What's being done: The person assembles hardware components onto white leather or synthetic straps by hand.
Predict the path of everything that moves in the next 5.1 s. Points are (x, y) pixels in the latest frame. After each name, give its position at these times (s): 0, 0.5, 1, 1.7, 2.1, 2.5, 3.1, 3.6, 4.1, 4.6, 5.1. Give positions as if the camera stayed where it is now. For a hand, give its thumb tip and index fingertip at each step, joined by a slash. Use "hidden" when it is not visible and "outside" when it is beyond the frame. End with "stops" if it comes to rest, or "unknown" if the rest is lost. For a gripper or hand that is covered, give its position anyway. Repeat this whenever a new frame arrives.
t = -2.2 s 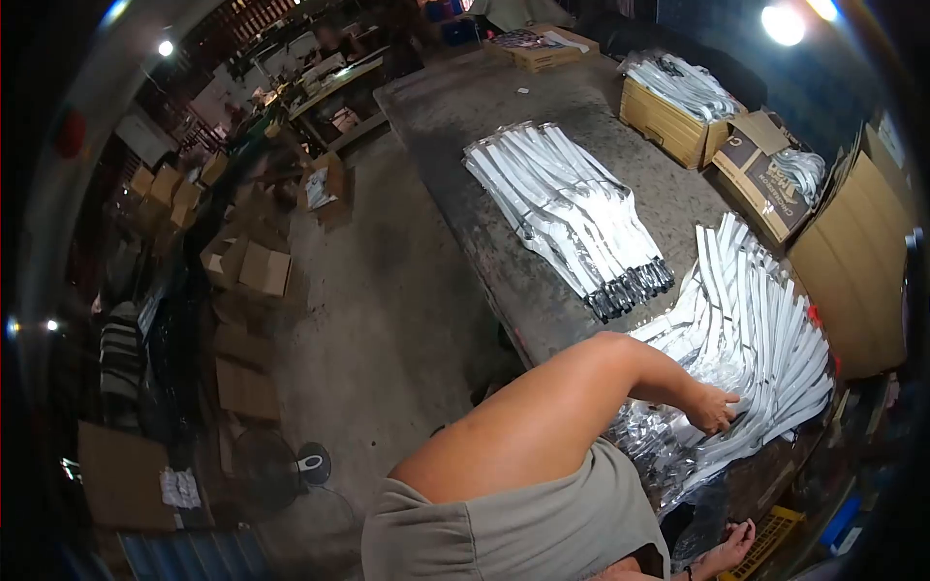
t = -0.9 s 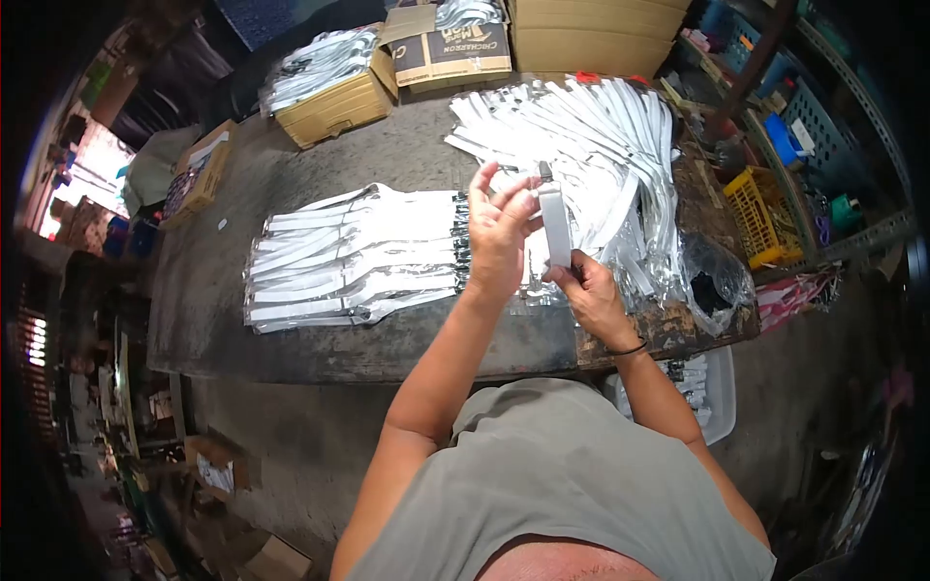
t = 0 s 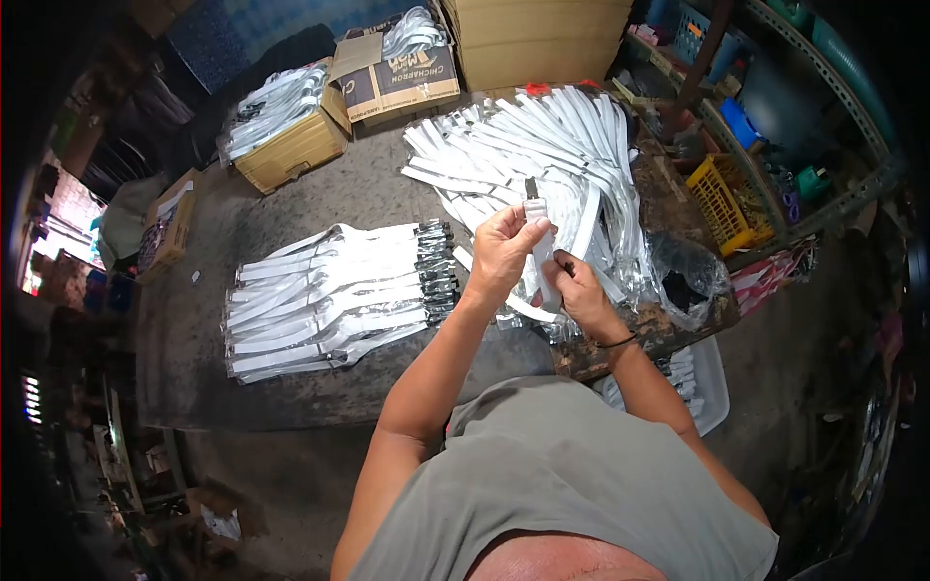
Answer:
white strap in clear plastic sleeve: (545, 261) (552, 274) (546, 276) (553, 287) (551, 291) (542, 304) (540, 309) (545, 310) (554, 304) (565, 299) (575, 298)
small black buckle tab: hidden hidden (584, 204) (599, 209) (598, 212) (569, 228) (562, 259) (571, 245) (576, 246) (579, 241) (595, 243)
left hand: (544, 220)/(545, 213) (555, 267)/(557, 264) (556, 232)/(535, 187) (566, 241)/(572, 231) (568, 248)/(574, 234) (566, 253)/(576, 257) (558, 267)/(567, 275) (547, 262)/(560, 262) (558, 260)/(561, 272) (568, 261)/(562, 258) (583, 266)/(575, 246)
right hand: (548, 264)/(537, 270) (593, 216)/(582, 221) (547, 217)/(555, 217) (601, 191)/(554, 190) (603, 191)/(552, 199) (550, 227)/(525, 218) (573, 224)/(555, 245) (564, 238)/(574, 244) (570, 240)/(580, 244) (576, 226)/(584, 237) (602, 224)/(594, 250)

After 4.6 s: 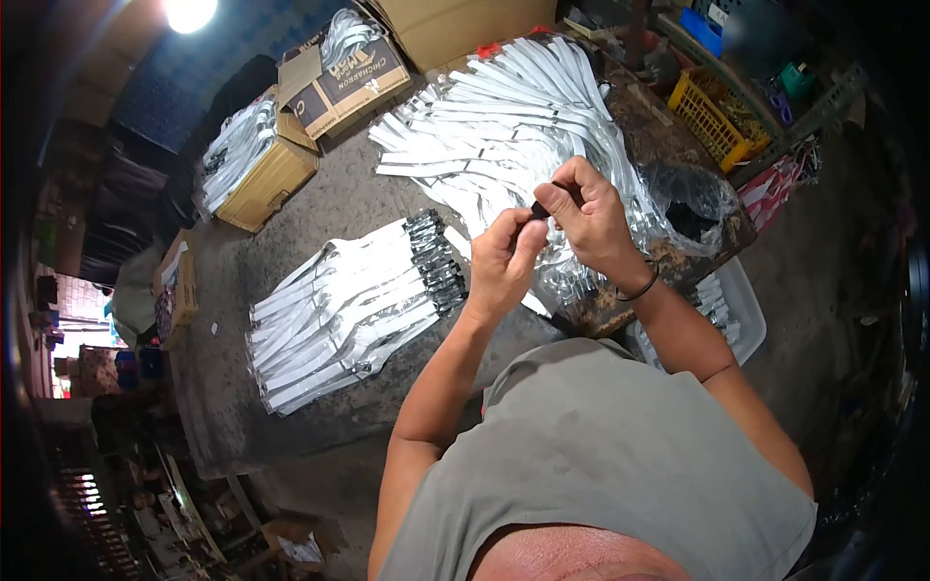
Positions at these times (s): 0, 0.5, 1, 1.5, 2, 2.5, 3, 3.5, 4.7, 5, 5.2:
white strap in clear plastic sleeve: (549, 269) (560, 265) (554, 265) (564, 268) (571, 275) (597, 275) (606, 252) (629, 233) (738, 330) (591, 376) (488, 371)
small black buckle tab: (549, 203) (570, 200) (561, 213) (570, 216) (576, 224) (611, 225) (667, 202) (668, 162) hidden hidden hidden
left hand: (544, 227)/(539, 224) (562, 228)/(547, 209) (553, 223)/(539, 211) (559, 238)/(550, 220) (558, 237)/(550, 223) (585, 241)/(578, 228) (608, 253)/(584, 207) (622, 192)/(616, 193) (732, 446)/(768, 382) (556, 438)/(596, 404) (480, 424)/(505, 400)
right hand: (538, 189)/(553, 197) (570, 179)/(570, 208) (564, 202)/(573, 217) (576, 190)/(583, 220) (581, 201)/(585, 217) (606, 203)/(607, 222) (639, 174)/(636, 196) (619, 132)/(622, 140) unknown

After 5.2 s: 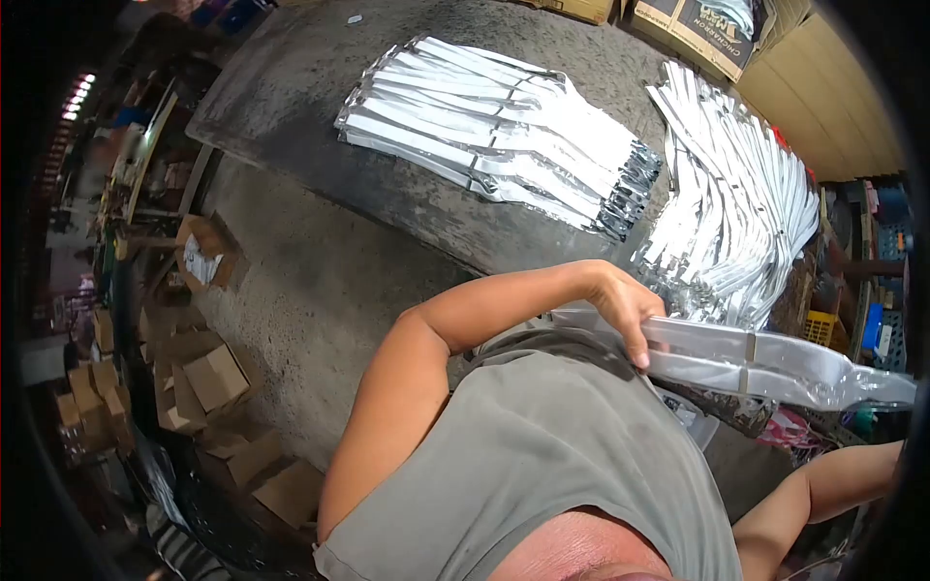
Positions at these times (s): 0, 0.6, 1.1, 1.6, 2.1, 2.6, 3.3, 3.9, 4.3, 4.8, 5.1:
white strap in clear plastic sleeve: (748, 363) (486, 202) (455, 197) stops
small black buckle tab: hidden (666, 253) (581, 246) (576, 232) stops
left hand: (640, 369)/(653, 365) (372, 194)/(372, 187) (400, 179)/(377, 147) (481, 218)/(476, 209) (484, 211)/(477, 209) (484, 212)/(476, 210) (487, 223)/(491, 194) (486, 223)/(494, 202) (485, 226)/(494, 199) (488, 224)/(497, 204) (492, 224)/(495, 197)

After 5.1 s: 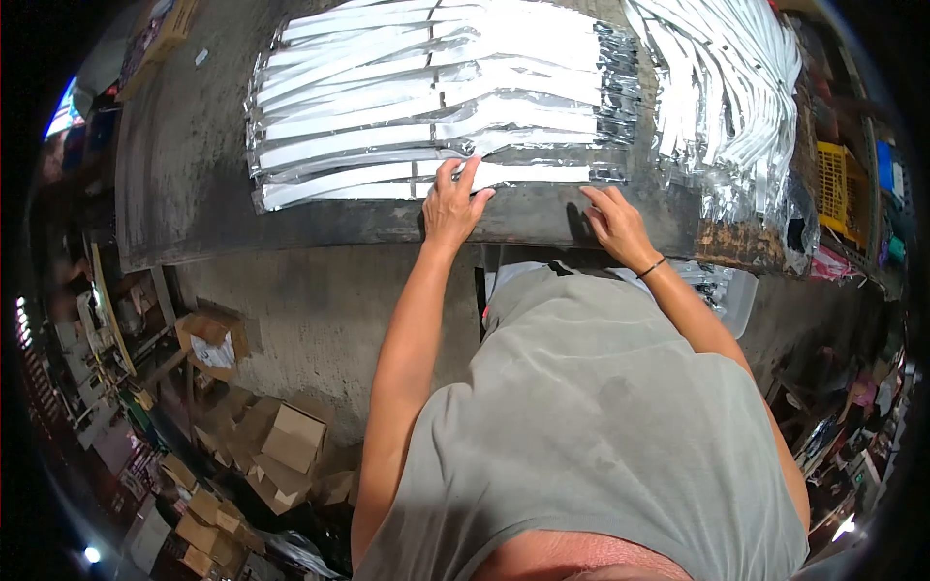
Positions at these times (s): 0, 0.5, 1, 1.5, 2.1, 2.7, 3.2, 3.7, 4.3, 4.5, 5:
white strap in clear plastic sleeve: (434, 179) (433, 178) (434, 179) (441, 182) (441, 181) (445, 178) (437, 179) (444, 176) (471, 177) stops
left hand: (489, 191)/(478, 161) (491, 191)/(480, 165) (490, 194)/(474, 163) (480, 187)/(480, 171) (477, 183)/(481, 168) (451, 201)/(410, 174) (370, 199)/(312, 183) (355, 185)/(312, 173) (337, 211)/(308, 241) (337, 219)/(312, 240) (452, 224)/(419, 220)
right hand: (591, 212)/(586, 192) (577, 205)/(574, 198) (556, 183)/(553, 172) (605, 196)/(609, 190) (611, 191)/(615, 185) (615, 176)/(618, 173) (612, 167)/(615, 164) (615, 164)/(620, 161) (676, 245)/(677, 250) (724, 261)/(723, 260) (807, 250)/(808, 244)

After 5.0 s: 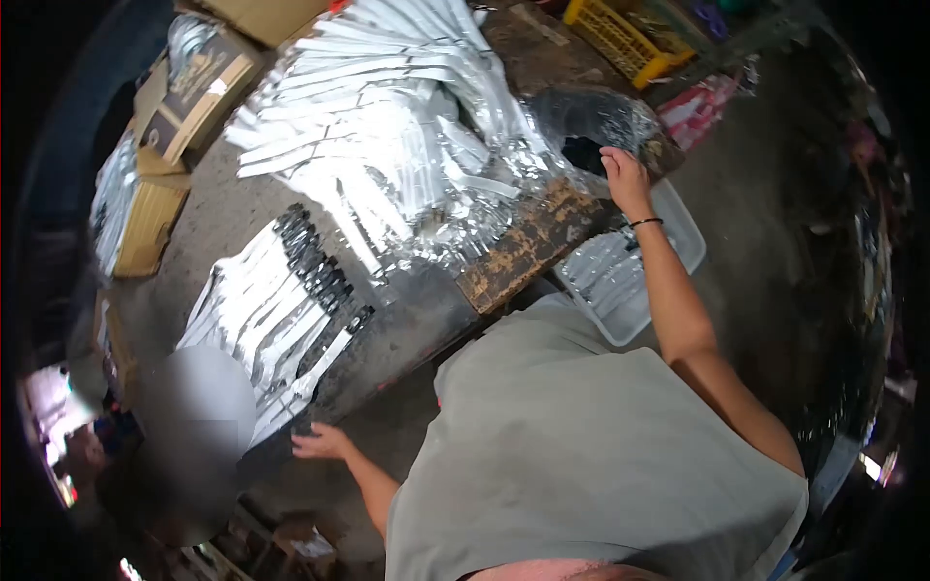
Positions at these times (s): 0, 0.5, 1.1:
left hand: (311, 425)/(291, 437) (408, 238)/(405, 215) (510, 115)/(512, 109)
right hand: (607, 159)/(606, 148) (583, 141)/(581, 114) (630, 143)/(627, 133)

